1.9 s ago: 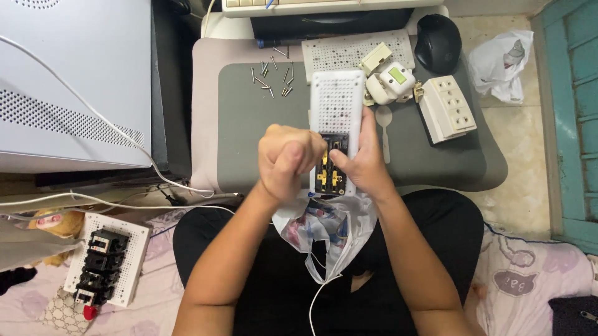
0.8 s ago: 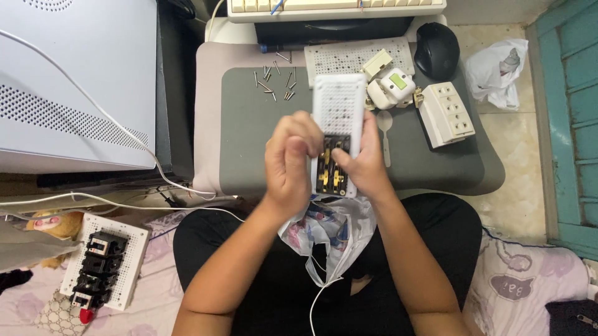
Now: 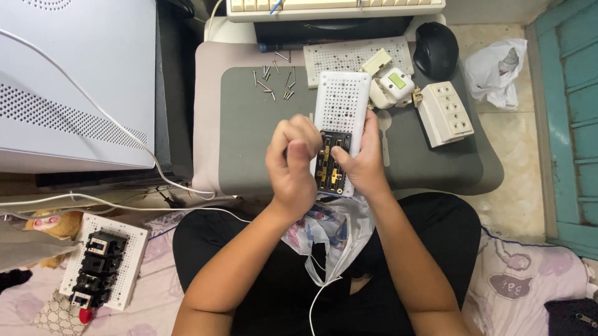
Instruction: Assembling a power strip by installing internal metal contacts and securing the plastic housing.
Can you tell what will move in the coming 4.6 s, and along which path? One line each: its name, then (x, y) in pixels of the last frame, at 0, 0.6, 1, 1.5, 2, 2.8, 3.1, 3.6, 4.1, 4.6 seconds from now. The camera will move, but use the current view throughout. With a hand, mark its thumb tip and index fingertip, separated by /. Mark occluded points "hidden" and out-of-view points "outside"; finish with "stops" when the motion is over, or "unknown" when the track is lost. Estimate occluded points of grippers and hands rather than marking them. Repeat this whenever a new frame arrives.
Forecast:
white perforated board with black contact block: (339, 132) (332, 136) (335, 135) (340, 131) (329, 138) (336, 134) (330, 141) (326, 148) (345, 132) (367, 132)
black-handled screwdriver: hidden hidden hidden hidden hidden hidden (281, 171) (290, 181) (277, 168) (234, 166)
left hand: (295, 139)/(307, 161) (300, 142)/(309, 172) (310, 145)/(299, 179) (284, 138)/(297, 150) (297, 151)/(297, 185) (289, 146)/(302, 171) (303, 156)/(293, 183) (316, 179)/(302, 196) (320, 157)/(302, 163) (322, 172)/(315, 134)
right hand: (331, 148)/(351, 107) (326, 153)/(342, 110) (324, 156)/(345, 106) (331, 148)/(352, 103) (323, 161)/(339, 114) (328, 152)/(347, 104) (322, 166)/(337, 110) (322, 173)/(332, 111) (335, 146)/(359, 104) (336, 142)/(386, 112)

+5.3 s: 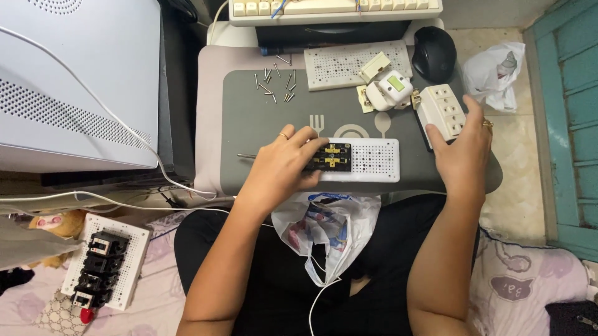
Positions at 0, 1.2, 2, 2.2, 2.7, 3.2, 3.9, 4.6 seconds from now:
white perforated board with black contact block: (349, 160) (331, 165) stops
black-handled screwdriver: (249, 157) (233, 156) (236, 157) (233, 157) (286, 161) (253, 153) (279, 152) (282, 156)
cream three-outlet socket cover: (446, 112) (322, 150) (323, 152) (322, 152) (325, 148) (354, 153) (323, 141) (323, 148)
left hand: (317, 172)/(322, 142) (310, 168)/(311, 136) (308, 173)/(310, 140) (307, 175)/(310, 140) (312, 170)/(309, 134) (332, 193)/(346, 140) (312, 163)/(300, 128) (303, 166)/(306, 131)
right hand: (433, 126)/(466, 97) (332, 171)/(326, 130) (336, 172)/(328, 139) (336, 172)/(328, 138) (331, 165)/(333, 127) (356, 161)/(350, 136) (343, 163)/(351, 119) (342, 163)/(338, 128)

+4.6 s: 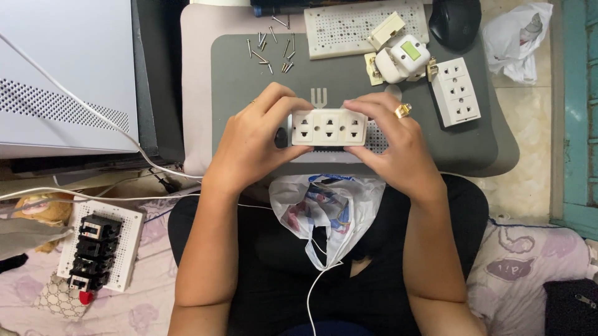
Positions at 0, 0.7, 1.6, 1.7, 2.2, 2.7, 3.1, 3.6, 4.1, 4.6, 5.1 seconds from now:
black-handled screwdriver: (281, 137) (279, 135) (226, 106) (235, 110) (280, 139) (284, 143) (282, 142) (245, 102) (204, 110) (211, 108) (271, 75)
cream three-outlet socket cover: (329, 128) (331, 116) (284, 88) (293, 95) (331, 130) (325, 132) stops
left hand: (305, 148)/(309, 108) (313, 131)/(311, 99) (253, 84)/(256, 91) (263, 90)/(264, 94) (311, 152)/(308, 120) (300, 153)/(305, 119) (303, 153)/(305, 119) (271, 96)/(268, 89) (266, 64)/(270, 59) (275, 70)/(285, 66) (271, 73)/(274, 68)
right hand: (349, 144)/(346, 104) (353, 134)/(351, 103) (345, 146)/(349, 139) (345, 151)/(354, 132) (342, 152)/(344, 107) (340, 156)/(336, 114) (320, 158)/(321, 112) (318, 151)/(315, 118) (319, 153)/(315, 115) (318, 153)/(315, 114) (340, 155)/(340, 109)

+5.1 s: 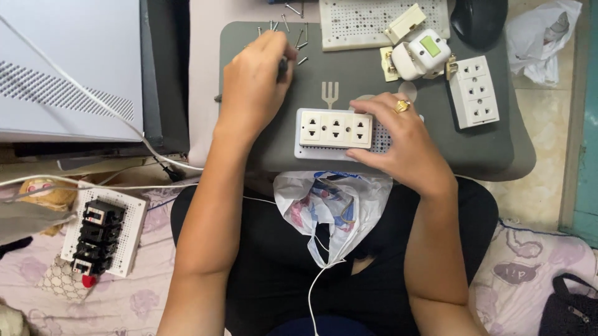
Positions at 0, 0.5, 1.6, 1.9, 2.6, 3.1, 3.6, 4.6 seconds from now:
black-handled screwdriver: (281, 66) (312, 117) (319, 128) (262, 124) (307, 125) (346, 105) (355, 96) (371, 115)
cream three-outlet socket cover: (335, 129) (338, 130) (348, 132) (356, 133) (342, 131) (350, 131) (361, 135) (341, 129)
left hand: (282, 65)/(285, 59) (327, 106)/(335, 100) (346, 120)/(352, 111) (351, 127)/(339, 127) (341, 111)/(336, 105) (348, 71)/(345, 89) (385, 84)/(369, 94) (379, 113)/(389, 102)
right hand: (349, 153)/(352, 106) (348, 152)/(351, 112) (351, 151)/(352, 115) (350, 151)/(351, 116) (349, 153)/(350, 114) (350, 153)/(352, 115) (348, 151)/(351, 116) (353, 150)/(368, 132)

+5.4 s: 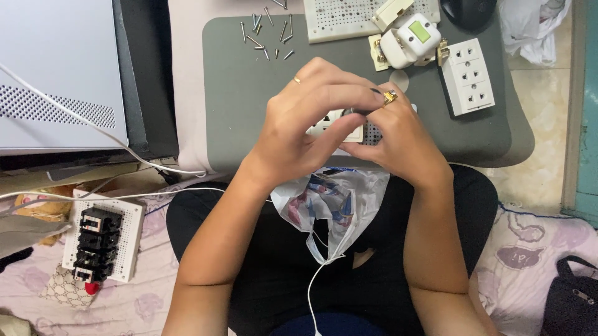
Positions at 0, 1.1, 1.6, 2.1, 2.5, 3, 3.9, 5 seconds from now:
black-handled screwdriver: (353, 111) (349, 104) (346, 109) (351, 109) (344, 114) (348, 116) (187, 42) (287, 118)
left hand: (362, 114)/(374, 101) (363, 103)/(362, 96) (368, 108)/(362, 96) (354, 111)/(367, 100) (354, 111)/(370, 104) (375, 121)/(371, 100) (181, 31)/outside (304, 124)/(294, 121)
right hand: (344, 144)/(361, 125) (342, 145)/(346, 115) (341, 143)/(349, 117) (342, 146)/(348, 121) (327, 138)/(341, 114) (326, 146)/(325, 92) (322, 149)/(316, 102) (317, 149)/(310, 108)

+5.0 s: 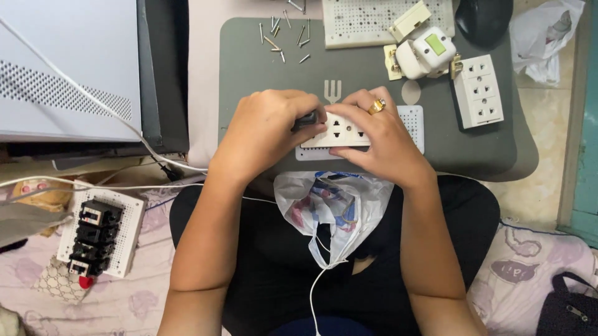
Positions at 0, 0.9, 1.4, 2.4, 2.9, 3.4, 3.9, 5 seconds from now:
black-handled screwdriver: (305, 120) (298, 102) (306, 97) (331, 112) (329, 107) (327, 117) (330, 119) hidden
left hand: (321, 127)/(312, 123) (312, 94)/(304, 80) (362, 96)/(366, 73) (350, 128)/(347, 97) (340, 107)/(350, 90) (340, 115)/(349, 102) (341, 114)/(359, 106) (332, 89)/(337, 128)
right hand: (330, 153)/(327, 111) (330, 150)/(326, 112) (322, 147)/(337, 116) (313, 148)/(335, 122) (317, 151)/(330, 117) (323, 152)/(329, 117) (323, 150)/(334, 122) (320, 148)/(336, 126)

